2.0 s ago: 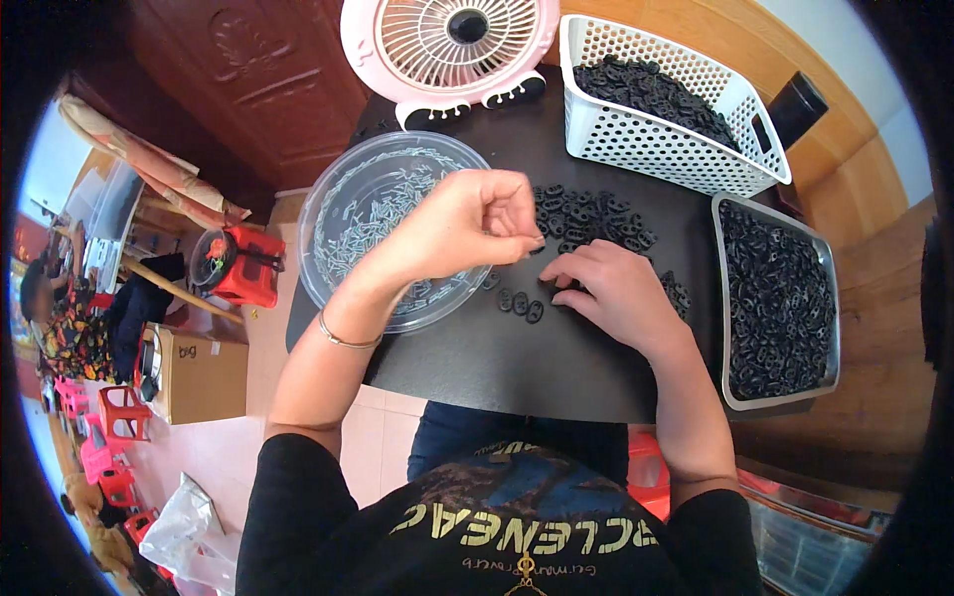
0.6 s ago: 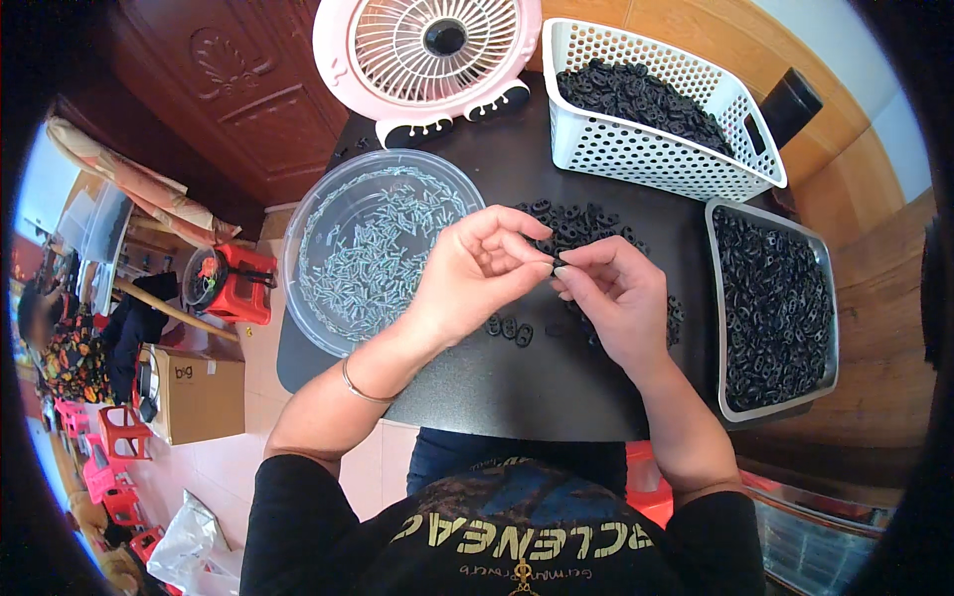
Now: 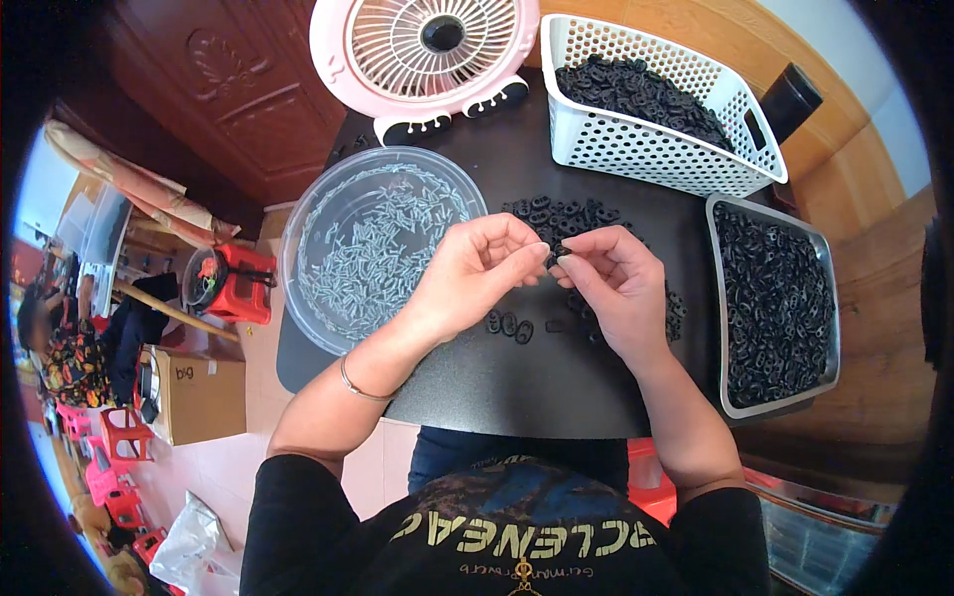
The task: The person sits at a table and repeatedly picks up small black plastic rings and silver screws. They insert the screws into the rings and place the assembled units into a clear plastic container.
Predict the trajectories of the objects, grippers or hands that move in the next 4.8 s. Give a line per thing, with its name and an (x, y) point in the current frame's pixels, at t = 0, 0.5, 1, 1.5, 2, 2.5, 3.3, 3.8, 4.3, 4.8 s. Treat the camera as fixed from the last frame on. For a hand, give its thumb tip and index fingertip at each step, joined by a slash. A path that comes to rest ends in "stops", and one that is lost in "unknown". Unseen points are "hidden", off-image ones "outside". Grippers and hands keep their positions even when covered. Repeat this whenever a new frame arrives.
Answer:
black oval plastic ring: (525, 332) (525, 332) (532, 330) (539, 328) (541, 324) (544, 300) (549, 252) (553, 252) (558, 255) (560, 258)
small black plastic insert: (559, 255) (562, 256) (594, 228) (583, 237) (586, 235) (589, 231) (565, 255) (568, 254) (566, 257) hidden
left hand: (543, 253)/(542, 255) (545, 270)/(544, 261) (545, 337)/(552, 304) (529, 340)/(530, 310) (539, 335)/(543, 313) (549, 308)/(555, 292) (535, 251)/(532, 235) (541, 257)/(536, 237) (546, 266)/(546, 246) (545, 270)/(548, 254)
right hand: (568, 261)/(569, 245) (571, 260)/(566, 247) (604, 235)/(599, 222) (590, 247)/(590, 224) (591, 244)/(589, 226) (595, 239)/(592, 227) (572, 262)/(570, 244) (573, 262)/(574, 247) stops

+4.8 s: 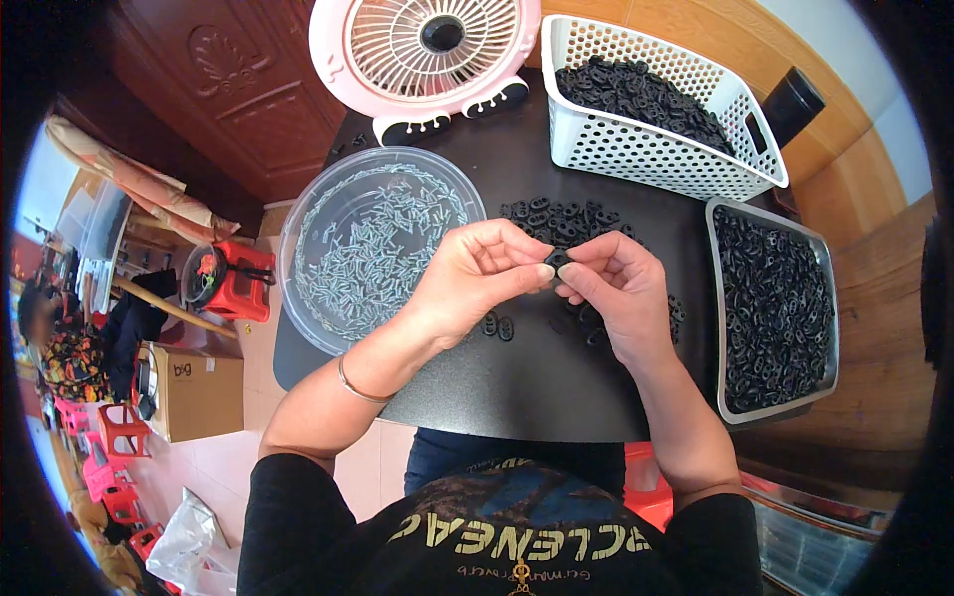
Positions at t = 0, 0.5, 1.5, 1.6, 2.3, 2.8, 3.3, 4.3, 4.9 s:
black oval plastic ring: (558, 261) (557, 281) hidden hidden hidden hidden hidden hidden hidden
small black plastic insert: (560, 325) (560, 325) (560, 325) (560, 325) (560, 325) (557, 322) (556, 270) (580, 236) (556, 247)
small silver screws: hidden hidden hidden hidden hidden (415, 283) (505, 239) (542, 233) hidden
left hand: (542, 273)/(545, 256) (538, 279)/(527, 248) (413, 307)/(418, 295) (413, 308)/(419, 297) (405, 287)/(406, 278) (403, 285)/(405, 272) (491, 246)/(496, 230) (532, 239)/(545, 225) (536, 256)/(538, 246)
right hand: (568, 270)/(571, 257) (548, 306)/(549, 264) (619, 88)/(644, 55) (614, 112)/(630, 78) (603, 244)/(597, 230) (565, 327)/(561, 309) (571, 272)/(570, 257) (606, 244)/(590, 233) (587, 256)/(578, 244)

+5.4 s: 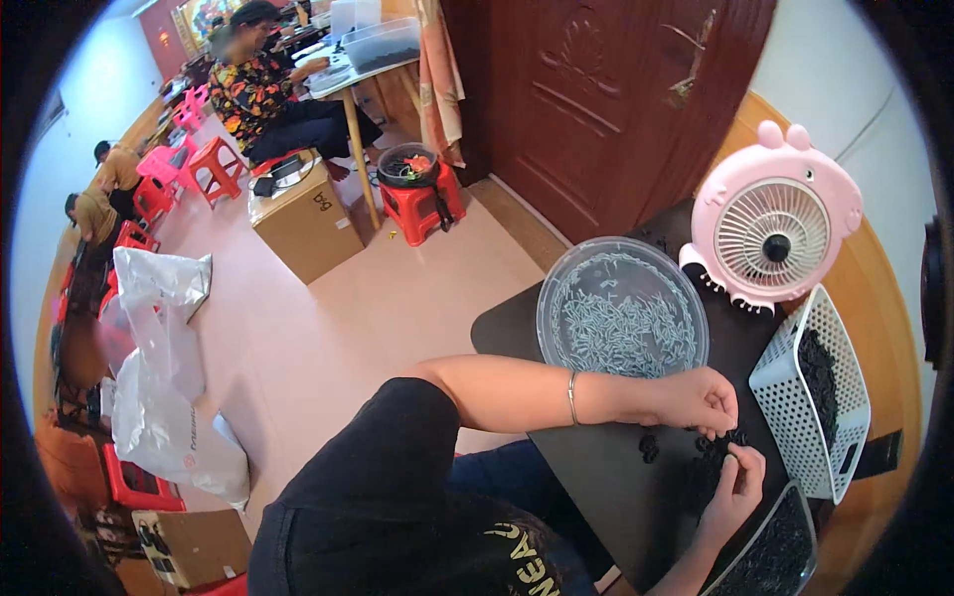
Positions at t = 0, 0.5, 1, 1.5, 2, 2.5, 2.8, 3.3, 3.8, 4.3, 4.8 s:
left hand: (728, 427)/(727, 426) (717, 430)/(722, 426) (710, 437)/(724, 424) (709, 440)/(726, 425) (721, 428)/(711, 434) (712, 436)/(708, 434) (716, 435)/(714, 434) (719, 430)/(707, 436) (713, 436)/(711, 434) (713, 432)/(709, 433) (673, 417)/(689, 414)
right hand: (732, 459)/(733, 450) (721, 450)/(727, 440) (719, 450)/(728, 441) (715, 451)/(719, 446) (721, 447)/(727, 439) (716, 447)/(721, 440) (720, 447)/(723, 441) (719, 448)/(723, 439) (717, 448)/(721, 441) (721, 446)/(723, 438) (741, 444)/(740, 433)

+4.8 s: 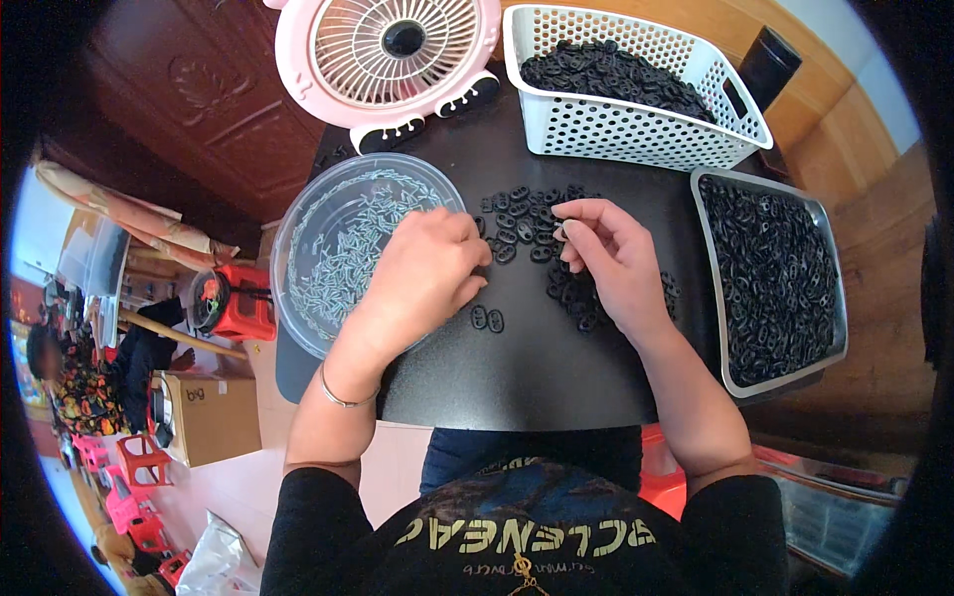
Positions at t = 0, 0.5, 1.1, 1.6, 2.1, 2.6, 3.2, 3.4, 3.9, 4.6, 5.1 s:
small black plastic insert: (560, 222) (556, 229) (554, 231) (551, 237) (546, 243) (545, 245) hidden hidden hidden hidden hidden
black oval plastic ring: (504, 253) (518, 255) (537, 256) (534, 248) (529, 239) (536, 244) (540, 247) (542, 247) (539, 260) (540, 262) (577, 82)
left hand: (474, 279)/(481, 261) (507, 275)/(508, 256) (529, 268)/(529, 257) (521, 246)/(528, 236) (520, 248)/(521, 226) (527, 257)/(525, 233) (530, 264)/(526, 244) (529, 260)/(529, 243) (523, 257)/(525, 228) (524, 255)/(520, 226) (421, 208)/(418, 190)
right hand: (570, 226)/(558, 216) (559, 239)/(549, 222) (560, 242)/(550, 224) (560, 248)/(550, 227) (553, 255)/(548, 233) (551, 255)/(550, 233) (550, 261)/(556, 243) (550, 262)/(555, 243) (537, 287)/(536, 241) (532, 285)/(532, 248) (558, 103)/(570, 75)

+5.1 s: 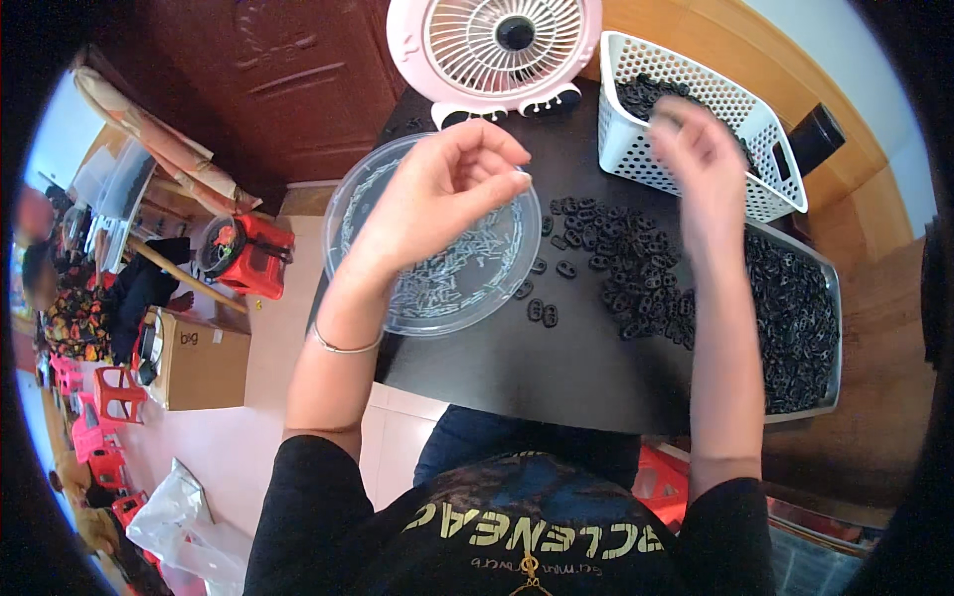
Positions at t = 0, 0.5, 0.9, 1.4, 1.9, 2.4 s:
small silver screws: hidden hidden hidden hidden (479, 278) (533, 232)
left hand: (525, 195)/(523, 178) (454, 276)/(460, 264) (461, 288)/(468, 277) (470, 288)/(481, 274) (467, 280)/(477, 270) (520, 235)/(535, 217)
right hand: (653, 135)/(663, 113) (661, 194)/(670, 160) (652, 241)/(655, 215) (643, 246)/(639, 230) (643, 246)/(638, 234) (608, 280)/(601, 266)

